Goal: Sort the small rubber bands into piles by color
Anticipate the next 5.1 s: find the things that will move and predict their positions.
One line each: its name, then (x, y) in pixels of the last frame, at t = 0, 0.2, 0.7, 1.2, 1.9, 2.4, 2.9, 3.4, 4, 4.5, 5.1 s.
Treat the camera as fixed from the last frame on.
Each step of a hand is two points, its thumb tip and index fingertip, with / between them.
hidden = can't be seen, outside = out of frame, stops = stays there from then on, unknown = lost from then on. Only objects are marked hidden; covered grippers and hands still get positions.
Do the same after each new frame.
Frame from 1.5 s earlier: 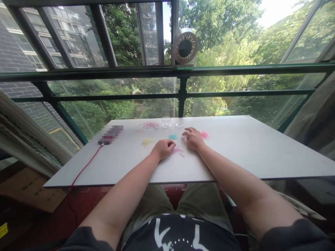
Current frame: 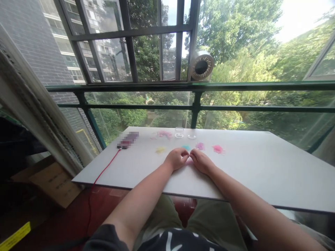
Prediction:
small purple rubber band: (189, 155) (190, 154) (190, 153) (190, 153) (190, 154) (190, 154) (190, 155) (193, 155) (204, 151) (201, 153) (193, 144)
right hand: (191, 155)/(191, 158) (191, 153)/(192, 156) (193, 154)/(192, 155) (195, 156)/(193, 154) (193, 156)/(191, 155) (193, 155)/(192, 156) (193, 157)/(192, 158) (196, 156)/(194, 156) (205, 151)/(203, 152) (204, 154)/(200, 153) (198, 147)/(192, 144)

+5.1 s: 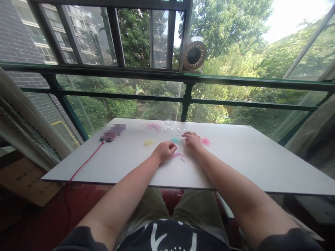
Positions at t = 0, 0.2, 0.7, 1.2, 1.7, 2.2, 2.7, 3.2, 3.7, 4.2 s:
small purple rubber band: (182, 137) (175, 130) (186, 137) hidden hidden hidden hidden hidden hidden hidden
right hand: (187, 140)/(182, 137) (180, 138)/(173, 133) (192, 139)/(185, 140) (184, 152)/(181, 150) (181, 154)/(180, 154) (181, 152)/(180, 154) stops

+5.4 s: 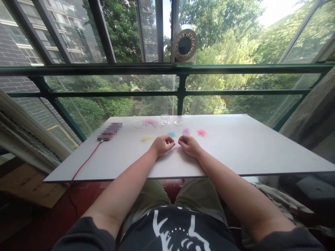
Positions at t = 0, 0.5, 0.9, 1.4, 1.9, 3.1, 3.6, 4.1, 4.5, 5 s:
small pink rubber band: (176, 143) (176, 143) (176, 143) (188, 138) (189, 138) (206, 132) hidden hidden hidden hidden
right hand: (179, 143)/(179, 144) (179, 143)/(179, 144) (179, 144)/(179, 145) (189, 139)/(187, 140) (190, 138)/(189, 139) (207, 135)/(203, 134) (182, 151)/(180, 148) (183, 149)/(182, 150) (182, 147)/(182, 149) (177, 145)/(177, 146)

